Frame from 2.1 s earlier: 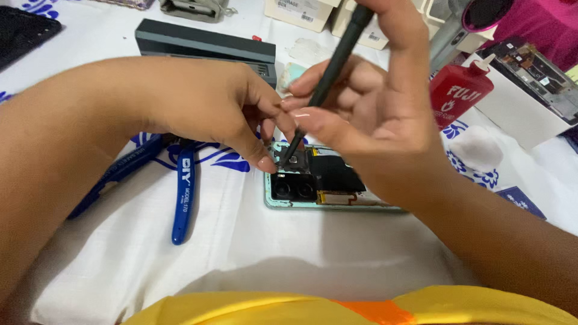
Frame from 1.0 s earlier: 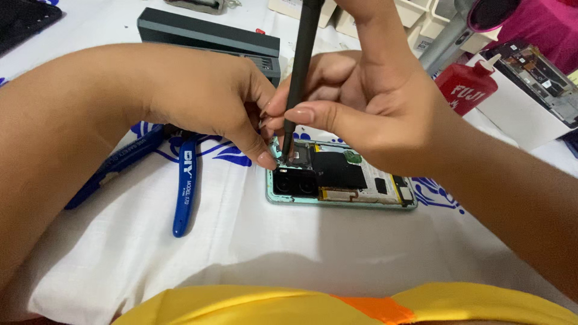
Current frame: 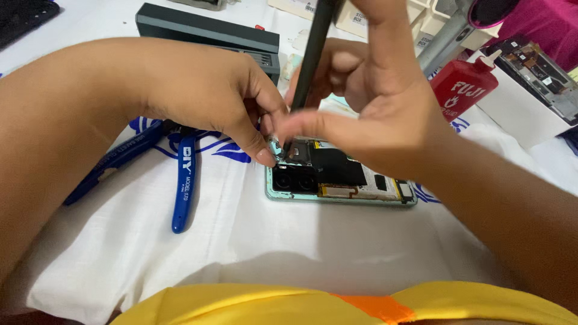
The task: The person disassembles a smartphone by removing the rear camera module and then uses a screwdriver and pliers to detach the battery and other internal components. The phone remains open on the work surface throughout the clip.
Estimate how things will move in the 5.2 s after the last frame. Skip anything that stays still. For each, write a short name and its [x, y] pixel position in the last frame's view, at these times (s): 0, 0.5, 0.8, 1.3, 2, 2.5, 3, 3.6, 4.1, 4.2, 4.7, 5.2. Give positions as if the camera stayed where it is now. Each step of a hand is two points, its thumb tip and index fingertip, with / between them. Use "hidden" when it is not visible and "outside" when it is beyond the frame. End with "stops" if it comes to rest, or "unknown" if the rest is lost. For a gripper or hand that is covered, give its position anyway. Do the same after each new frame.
dark grey precision screwdriver: [309, 68] [342, 56] [354, 43] [367, 51] [324, 92] [327, 83] [336, 76] [357, 92] [360, 84] [355, 93] [334, 122] [333, 124]
opened mint-green smartphone: [340, 173] [340, 173] [340, 173] [340, 173] [340, 173] [340, 173] [340, 173] [338, 174] [338, 174] [338, 174] [341, 191] [341, 192]
left hand: [269, 166]/[271, 155] [289, 160]/[287, 152] [302, 125]/[305, 125] [302, 111]/[300, 83] [269, 160]/[257, 129] [272, 159]/[264, 129] [266, 158]/[264, 130] [290, 210]/[286, 148] [293, 216]/[273, 166] [294, 215]/[274, 166] [290, 216]/[286, 166] [290, 210]/[299, 169]
right hand: [306, 118]/outside [351, 49]/outside [371, 37]/outside [376, 57]/outside [309, 122]/[362, 1] [312, 104]/[367, 4] [329, 93]/outside [349, 102]/[384, 26] [349, 103]/[391, 17] [340, 101]/[368, 31] [337, 111]/[335, 75] [341, 110]/[336, 79]

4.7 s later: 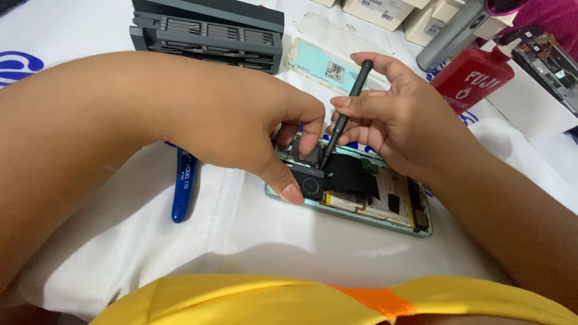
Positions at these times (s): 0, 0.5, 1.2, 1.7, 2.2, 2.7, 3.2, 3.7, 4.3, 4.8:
dark grey precision screwdriver: [346, 112] [344, 113] [343, 114] [343, 114] [356, 99] [367, 65] [361, 143] [364, 125] [367, 122] [369, 147]
black rear camera cover: [307, 181] [308, 178] [307, 178] [304, 177] [303, 177] [298, 178] [299, 180] [302, 169] [303, 132] [304, 89]
opened mint-green smartphone: [350, 185] [350, 185] [349, 186] [345, 187] [346, 186] [346, 186] [344, 191] [356, 185] [348, 177] [340, 178]
left hand: [299, 209]/[295, 156] [299, 203]/[309, 160] [296, 199]/[291, 162] [295, 202]/[302, 162] [296, 198]/[300, 160] [290, 201]/[292, 154] [288, 200]/[279, 161] [295, 190]/[283, 159] [277, 125]/[282, 117] [288, 78]/[293, 76]
right hand: [352, 100]/[350, 61] [354, 99]/[350, 65] [352, 98]/[349, 68] [353, 99]/[352, 69] [357, 99]/[356, 54] [364, 63]/outside [351, 191]/[343, 158] [342, 142]/[350, 152] [345, 146]/[344, 145] [354, 170]/[346, 163]

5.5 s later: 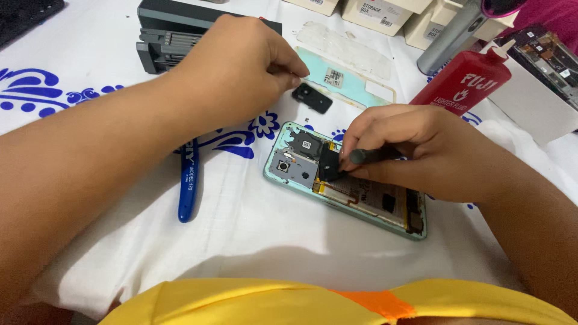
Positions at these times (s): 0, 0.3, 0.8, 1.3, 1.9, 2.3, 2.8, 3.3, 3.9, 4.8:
dark grey precision screwdriver: [375, 155] [399, 99] [388, 76] [340, 81] [316, 76] [312, 72] [320, 70] [321, 70] [326, 71] [392, 24]
opened mint-green smartphone: [346, 181] [351, 176] [354, 174] [354, 174] [353, 176] [357, 174] [350, 175] stops
left hand: [295, 82]/[304, 69] [278, 168]/[298, 104] [270, 199]/[291, 118] [272, 197]/[294, 118] [267, 194]/[285, 124] [275, 184]/[288, 112] [321, 126]/[333, 102] [320, 117]/[330, 81] [321, 129]/[314, 85] [300, 102]/[291, 97]
right hand: [363, 178]/[358, 168] [386, 132]/[374, 130] [427, 41]/[405, 10] [353, 67]/outside [315, 107]/outside [311, 104]/outside [397, 66]/[385, 4] [391, 73]/[382, 3] [371, 76]/outside outside

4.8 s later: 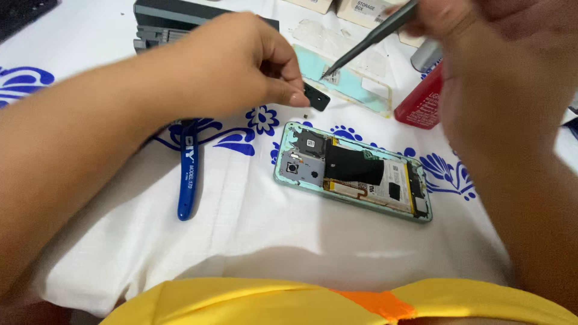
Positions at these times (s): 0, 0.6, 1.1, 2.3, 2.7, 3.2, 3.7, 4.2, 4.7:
dark grey precision screwdriver: [388, 27] [363, 68] [347, 80] [324, 78] [313, 73] [346, 57] [330, 74] [331, 73] [333, 78]
left hand: [299, 104]/[289, 98] [287, 115]/[300, 112] [279, 131]/[288, 125] [287, 133]/[289, 127] [279, 133]/[286, 128] [272, 163]/[288, 149] [271, 162]/[284, 145] [269, 162]/[281, 147] [269, 162]/[278, 148]
right hand: [436, 4]/outside [375, 77]/outside [347, 94]/[404, 17] [319, 106]/outside [297, 128]/outside [346, 73]/outside [322, 114]/outside [318, 111]/outside [324, 114]/outside

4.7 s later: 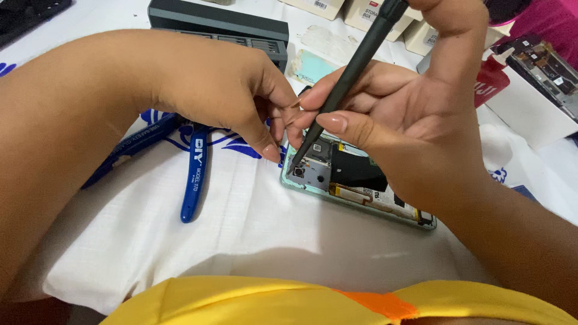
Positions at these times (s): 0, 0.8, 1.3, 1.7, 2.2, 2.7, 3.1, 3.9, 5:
dark grey precision screwdriver: [346, 83] [352, 70] [330, 93] [318, 114] [318, 120] [374, 107] [370, 117] [383, 114] [383, 114]
blue-handled cutting pliers: [174, 147] [174, 147] [174, 147] [174, 147] [174, 147] [174, 147] [174, 147] [174, 147] [276, 179]
opened mint-green smartphone: [358, 179] [358, 179] [354, 180] [354, 186] [355, 186] [381, 193] stops
left hand: [276, 163]/[285, 149] [275, 169]/[291, 154] [273, 173]/[286, 159] [278, 174]/[285, 164] [285, 185]/[284, 171] [287, 146]/[270, 134] [307, 107]/[286, 110] [528, 74]/outside outside
right hand: [333, 117]/[395, 6] [338, 100]/outside [320, 107]/[356, 8] [317, 119]/[333, 57] [322, 114]/[328, 69] [360, 109]/[370, 46] [360, 106]/[360, 66] [399, 0]/outside [282, 141]/[287, 99]

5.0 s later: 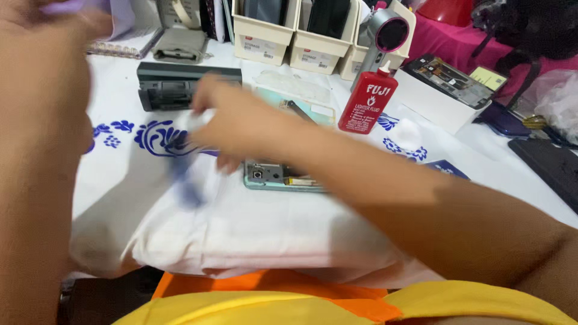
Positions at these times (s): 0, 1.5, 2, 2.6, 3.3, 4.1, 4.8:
blue-handled cutting pliers: [188, 167] hidden [311, 48] [296, 167] [260, 156] [268, 164] [269, 160]
left hand: [102, 22]/[87, 6] [431, 153]/[482, 172] [214, 60]/[227, 55] [237, 204]/[236, 126] [236, 204]/[223, 100] [238, 206]/[229, 105] [237, 205]/[230, 112]
right hand: [193, 140]/[200, 113] [326, 43]/[327, 35] [336, 53]/[338, 44] [311, 218]/[306, 153] [312, 185]/[272, 150] [316, 188]/[277, 161] [315, 184]/[281, 157]

